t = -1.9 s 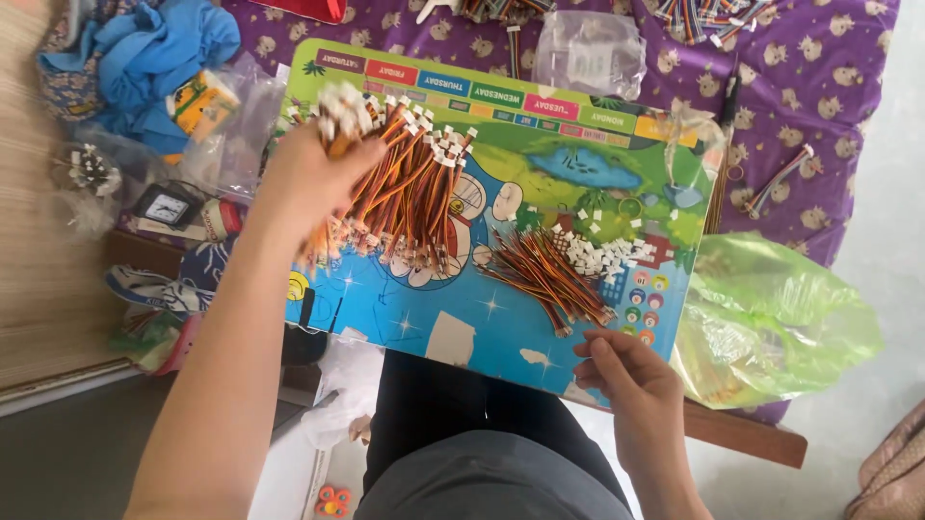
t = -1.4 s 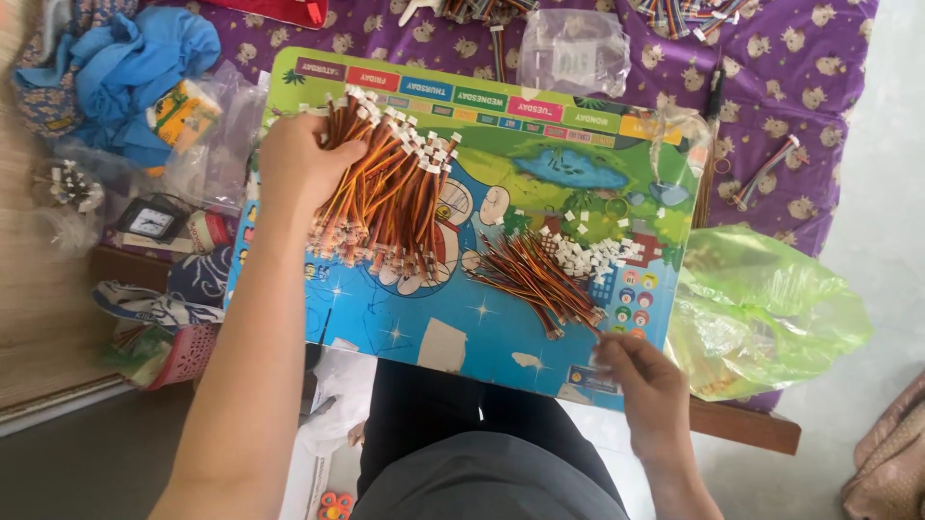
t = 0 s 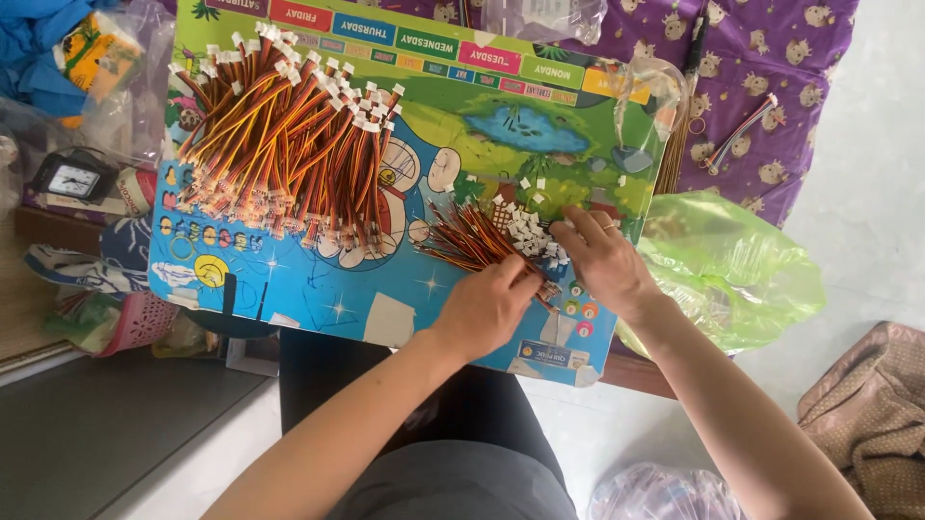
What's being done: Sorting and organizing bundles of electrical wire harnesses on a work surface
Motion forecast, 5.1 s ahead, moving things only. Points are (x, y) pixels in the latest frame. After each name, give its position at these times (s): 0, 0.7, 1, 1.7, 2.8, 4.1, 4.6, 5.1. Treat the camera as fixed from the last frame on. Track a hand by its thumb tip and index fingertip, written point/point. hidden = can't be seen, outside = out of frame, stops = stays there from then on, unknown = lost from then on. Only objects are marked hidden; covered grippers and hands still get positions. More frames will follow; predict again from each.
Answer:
handful of small white connectors: (558, 248) (605, 229) (578, 279) hidden hidden (565, 418) (585, 416) (576, 408)
red, orange and black wire harness: hidden hidden hidden (453, 251) (390, 493) (505, 402) (508, 394) (505, 379)
left hand: (527, 298)/(536, 280) (544, 254)/(545, 247) (509, 244)/(511, 241) (452, 318)/(454, 336) (479, 452)/(481, 451) (504, 422)/(493, 435) (499, 411)/(496, 423) (496, 396)/(490, 407)
right hand: (573, 234)/(551, 227) (614, 225)/(613, 220) (584, 233)/(557, 257) (446, 347)/(464, 392) (490, 406)/(477, 439) (524, 409)/(522, 373) (529, 402)/(527, 373) (510, 381)/(514, 359)

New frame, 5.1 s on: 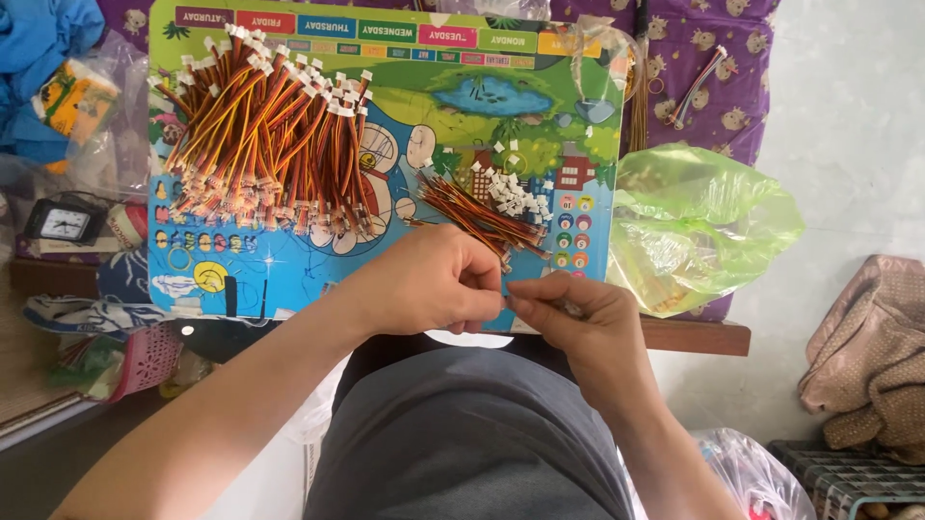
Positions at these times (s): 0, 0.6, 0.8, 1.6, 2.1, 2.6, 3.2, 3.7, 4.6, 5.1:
handful of small white connectors: (569, 308) (571, 299) (567, 304) (549, 311) hidden hidden hidden hidden hidden (545, 292)
red, orange and black wire harness: (503, 299) (488, 283) (480, 282) (471, 285) (431, 248) (455, 245) (479, 253) (439, 208) (462, 249) (455, 248)
red, orange and black wire harness: hidden hidden hidden hidden hidden (486, 240) (515, 201) (482, 265) (441, 323) (499, 254)
left hand: (496, 310)/(492, 322) (504, 296)/(510, 317) (501, 298)/(496, 309) (488, 291)/(486, 316) (459, 255)/(448, 274) (474, 251)/(465, 269) (526, 258)/(518, 261) (504, 190)/(509, 193) (515, 262)/(515, 279) (496, 256)/(483, 278)
right hand: (508, 305)/(509, 285) (528, 286)/(530, 267) (523, 290)/(525, 272) (503, 299)/(503, 285) (539, 239)/(541, 230) (499, 263)/(513, 260) (517, 277)/(506, 281) (495, 317)/(481, 315) (533, 227)/(511, 268) (538, 272)/(513, 233)

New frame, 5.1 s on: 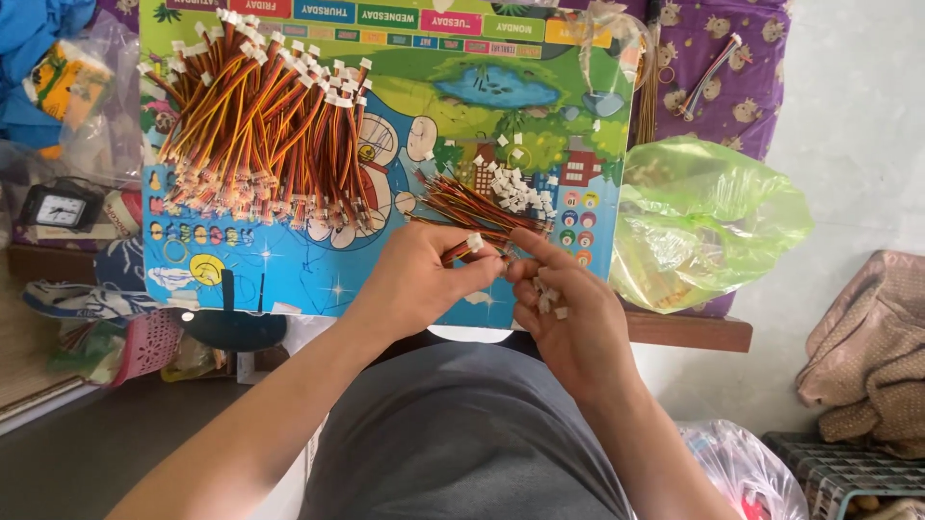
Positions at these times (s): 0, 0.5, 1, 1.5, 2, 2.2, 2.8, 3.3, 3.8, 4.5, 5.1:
handful of small white connectors: (548, 298) hidden hidden hidden hidden hidden (577, 307) (567, 309) (573, 304) (572, 302) (564, 301)
red, orange and black wire harness: (455, 253) (461, 268) (468, 271) (469, 267) (474, 263) (474, 264) (482, 264) (483, 266) (468, 262) (463, 257) (474, 258)
red, orange and black wire harness: (502, 260) (509, 285) (520, 292) (514, 298) (515, 300) (513, 303) (512, 301) (510, 299) (509, 300) (459, 314) (470, 307)
left hand: (498, 262)/(484, 285) (506, 300)/(501, 309) (517, 306)/(516, 309) (510, 311)/(507, 313) (504, 310)/(500, 314) (502, 311)/(498, 313) (499, 310)/(488, 317) (497, 300)/(493, 319) (503, 297)/(494, 312) (500, 303)/(486, 305) (511, 291)/(488, 313)
right hand: (540, 277)/(516, 235) (559, 256)/(530, 251) (528, 301)/(515, 277) (542, 299)/(532, 279) (538, 304)/(528, 282) (536, 305)/(526, 285) (527, 307)/(524, 289) (512, 301)/(512, 288) (521, 303)/(518, 289) (527, 306)/(522, 291) (519, 299)/(516, 283)

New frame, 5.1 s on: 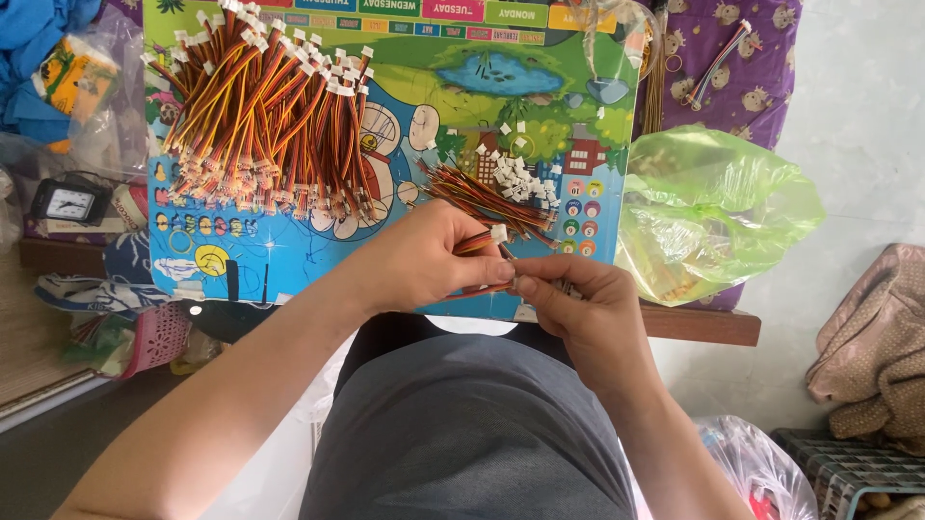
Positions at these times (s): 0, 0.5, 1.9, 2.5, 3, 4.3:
red, orange and black wire harness: (470, 293) (478, 261) (500, 241) (479, 231) (485, 237) (495, 256)
red, orange and black wire harness: hidden hidden (520, 220) (541, 213) (536, 187) (484, 333)
left hand: (511, 276)/(488, 298) (499, 279)/(479, 302) (533, 242)/(523, 273) (495, 221)/(503, 216) (544, 261)/(537, 248) (555, 289)/(559, 282)
right hand: (519, 286)/(516, 269) (525, 281)/(522, 267) (559, 238)/(583, 263) (608, 253)/(601, 275) (554, 272)/(536, 286) (573, 241)/(543, 247)

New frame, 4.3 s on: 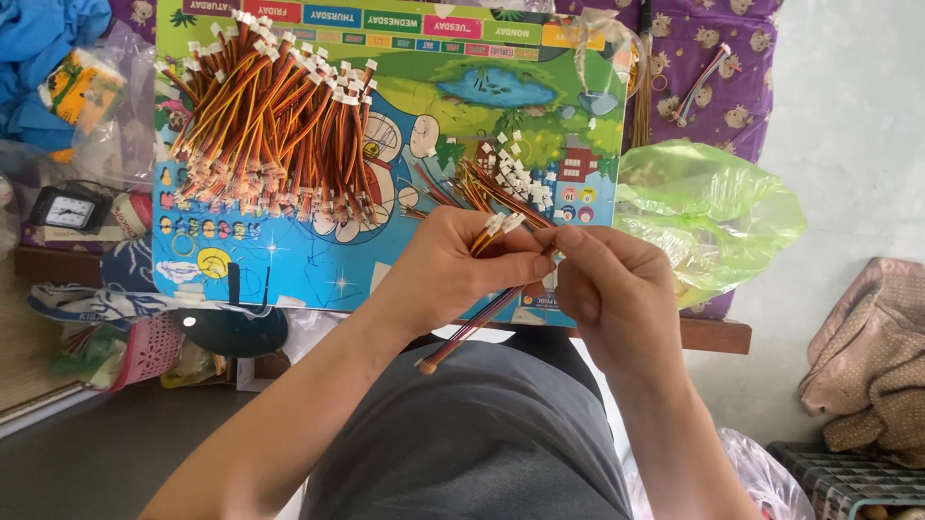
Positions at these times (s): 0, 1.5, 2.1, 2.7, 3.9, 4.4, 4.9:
handful of small white connectors: hidden hidden (575, 290) (574, 293) (570, 279) (569, 272) (569, 265)
red, orange and black wire harness: (481, 240) (466, 262) (472, 259) (477, 254) (490, 245) (441, 203) (461, 240)
red, orange and black wire harness: (494, 240) (477, 263) (483, 263) (487, 258) (494, 250) (450, 206) (468, 242)
red, orange and black wire harness: (484, 315) (519, 294) (519, 297) (519, 292) (503, 255) (457, 210) (475, 243)
left hand: (551, 270)/(554, 264) (515, 303)/(510, 310) (502, 310)/(503, 317) (510, 305)/(508, 312) (504, 258)/(481, 286) (466, 200)/(479, 235) (498, 251)/(472, 274)
right hand: (567, 227)/(539, 234) (546, 273)/(532, 255) (547, 293)/(537, 271) (542, 297)/(532, 276) (524, 268)/(529, 259) (592, 223)/(587, 227) (565, 233)/(574, 233)

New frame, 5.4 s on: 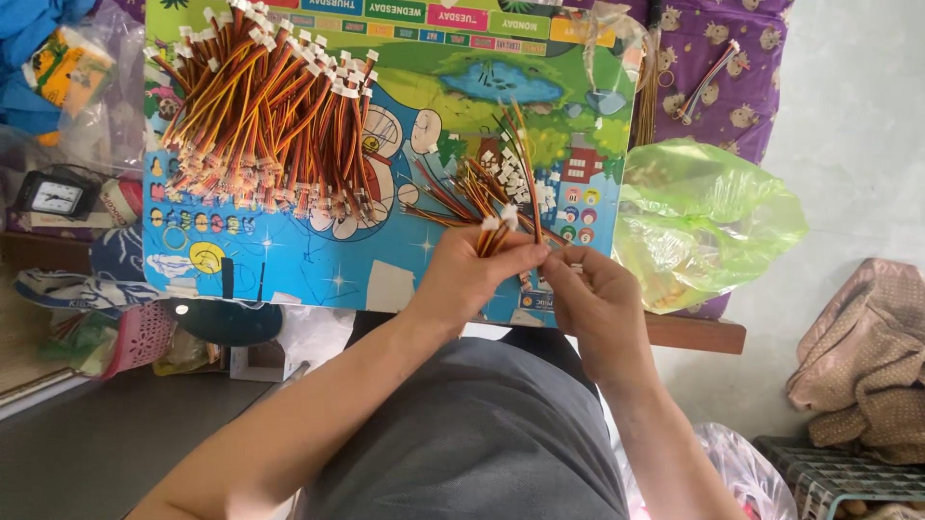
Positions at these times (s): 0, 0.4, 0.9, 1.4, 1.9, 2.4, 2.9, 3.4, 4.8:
handful of small white connectors: (575, 269) (548, 302) (573, 307) (605, 313) (596, 299) (589, 286) (599, 291) (602, 290) (572, 290)
red, orange and black wire harness: (484, 243) (429, 159) (479, 236) (477, 240) (470, 246) (480, 254) (486, 253) (502, 256) (490, 257)
red, orange and black wire harness: (493, 243) (438, 162) (489, 240) (488, 245) (481, 250) (492, 258) (496, 259) (508, 262) (498, 262)
red, orange and black wire harness: (500, 238) (442, 162) (498, 240) (497, 245) (490, 249) (500, 258) (505, 259) (515, 265) (505, 264)
red, orange and black wire harness: (530, 188) (504, 228) (480, 304) (544, 254) (536, 273) (541, 290) (541, 293) (543, 291) (520, 272)
left hand: (555, 252)/(547, 250) (496, 150)/(505, 157) (535, 266)/(544, 264) (545, 267)/(546, 269) (524, 287)/(530, 288) (531, 306)/(536, 306) (526, 310)/(532, 310) (524, 302)/(523, 307) (513, 272)/(500, 306)
right hand: (550, 260)/(540, 264) (516, 305)/(512, 305) (579, 229)/(554, 250) (583, 244)/(551, 223) (582, 257)/(551, 250) (568, 295)/(560, 271) (565, 298)/(560, 274) (563, 305)/(560, 280) (532, 283)/(536, 268)

